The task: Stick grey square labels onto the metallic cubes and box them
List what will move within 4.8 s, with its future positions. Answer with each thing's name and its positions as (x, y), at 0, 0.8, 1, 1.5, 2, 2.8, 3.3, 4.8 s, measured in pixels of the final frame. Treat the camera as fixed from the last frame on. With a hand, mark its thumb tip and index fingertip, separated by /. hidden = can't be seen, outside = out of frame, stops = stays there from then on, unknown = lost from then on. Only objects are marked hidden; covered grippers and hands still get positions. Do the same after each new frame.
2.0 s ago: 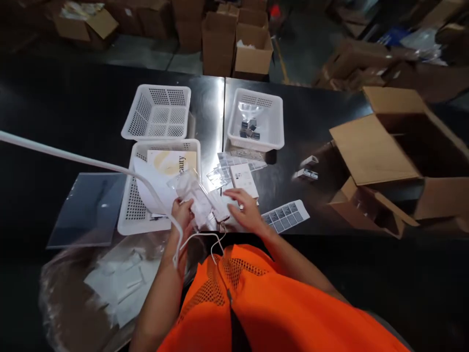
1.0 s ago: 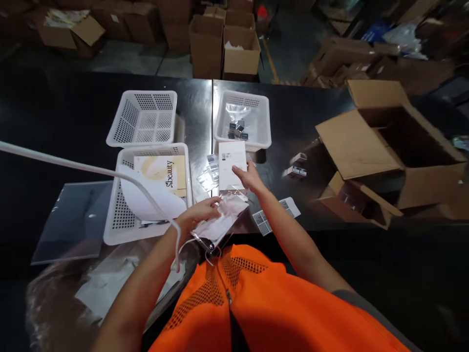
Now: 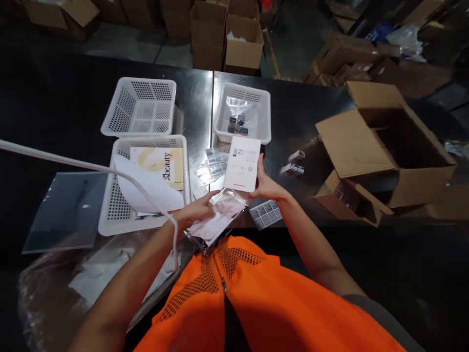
white product box: (243, 164) (244, 173) (238, 180) (244, 190) (237, 189) (247, 176) (236, 185) (237, 199)
clear plastic bag with white contents: (217, 218) (223, 219) (223, 224) (230, 226) (231, 231) (238, 213) (240, 222) (237, 208)
left hand: (214, 217)/(219, 192) (225, 218)/(221, 196) (227, 214)/(219, 197) (227, 254)/(228, 210) (227, 224)/(235, 218) (237, 217)/(240, 206) (233, 225)/(233, 214) (236, 220)/(219, 200)
right hand: (244, 196)/(265, 154) (248, 202)/(258, 169) (243, 211)/(254, 176) (248, 213)/(258, 186) (245, 217)/(249, 186) (247, 206)/(259, 177) (250, 213)/(251, 183) (246, 218)/(250, 201)

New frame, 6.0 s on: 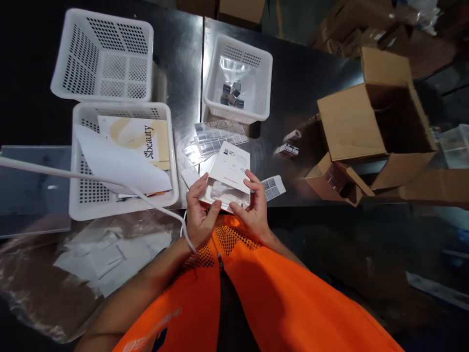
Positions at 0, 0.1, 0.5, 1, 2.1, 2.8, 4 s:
white product box: (229, 175) (229, 174) (229, 173) (231, 185) (238, 171) (242, 176) (182, 175)
left hand: (218, 204)/(205, 184) (219, 206)/(205, 182) (213, 205)/(209, 186) (213, 212)/(212, 203) (227, 212)/(222, 210) (227, 210)/(223, 208) (177, 210)/(159, 198)
right hand: (230, 203)/(244, 185) (232, 199)/(245, 185) (235, 199)/(242, 189) (246, 217)/(246, 204) (252, 211)/(253, 207) (255, 211)/(254, 207) (217, 215)/(219, 194)

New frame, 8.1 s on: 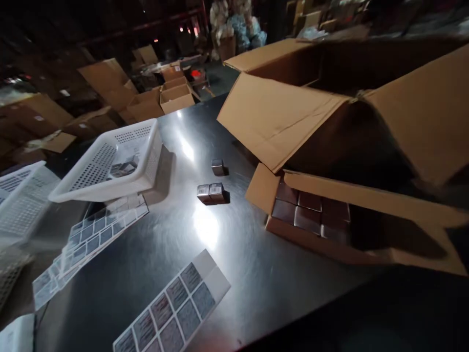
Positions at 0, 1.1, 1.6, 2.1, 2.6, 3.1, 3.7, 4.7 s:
sheet of grey square labels: (174, 308) (174, 308) (174, 308) (171, 313) (169, 259) (188, 246) (178, 281) (173, 273)
metallic cube: (204, 194) (204, 194) (204, 194) (204, 194) (204, 194) (204, 194) (204, 194) (195, 197)
grey square label: hidden hidden hidden hidden hidden hidden (187, 268) (178, 168)

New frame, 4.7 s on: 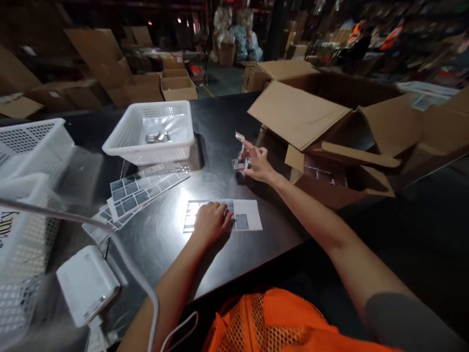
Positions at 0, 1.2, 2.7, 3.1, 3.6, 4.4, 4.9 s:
sheet of grey square labels: (229, 215) (225, 250) stops
metallic cube: (239, 165) (237, 215) (231, 211) stops
grey square label: (240, 137) (240, 208) (234, 206) (236, 207) (236, 209) hidden hidden
left hand: (230, 213)/(225, 212) (244, 219)/(238, 201) (238, 217)/(231, 198) (241, 220)/(234, 198) (236, 219)/(236, 199) (237, 215)/(236, 203) (239, 214)/(236, 196)
right hand: (240, 168)/(240, 143) (242, 204)/(244, 189) (243, 201)/(248, 182) (241, 219)/(234, 196) (246, 206)/(238, 197) (237, 215)/(234, 201) (234, 213)/(232, 196)

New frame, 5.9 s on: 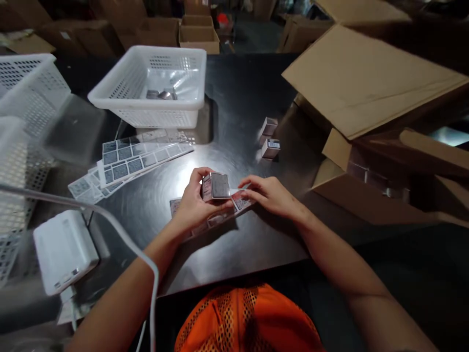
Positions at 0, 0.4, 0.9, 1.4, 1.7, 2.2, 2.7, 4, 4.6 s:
sheet of grey square labels: (218, 213) (210, 206) (213, 202) stops
metallic cube: (216, 187) (223, 189) (222, 189) (237, 201) (236, 202) (236, 202) (236, 202) (236, 203) (271, 197)
grey square label: hidden hidden (261, 192) (241, 199) (239, 200) (239, 199) (239, 200) (239, 200) (270, 203)
left hand: (234, 205)/(212, 178) (237, 203)/(218, 182) (237, 201)/(220, 179) (250, 213)/(234, 190) stops
right hand: (239, 191)/(237, 188) (243, 193)/(240, 187) (267, 185)/(265, 187) (246, 193)/(250, 175) (244, 194)/(250, 177) (243, 194)/(252, 177) (242, 193)/(252, 179) (241, 195)/(252, 180) (276, 206)/(269, 177)

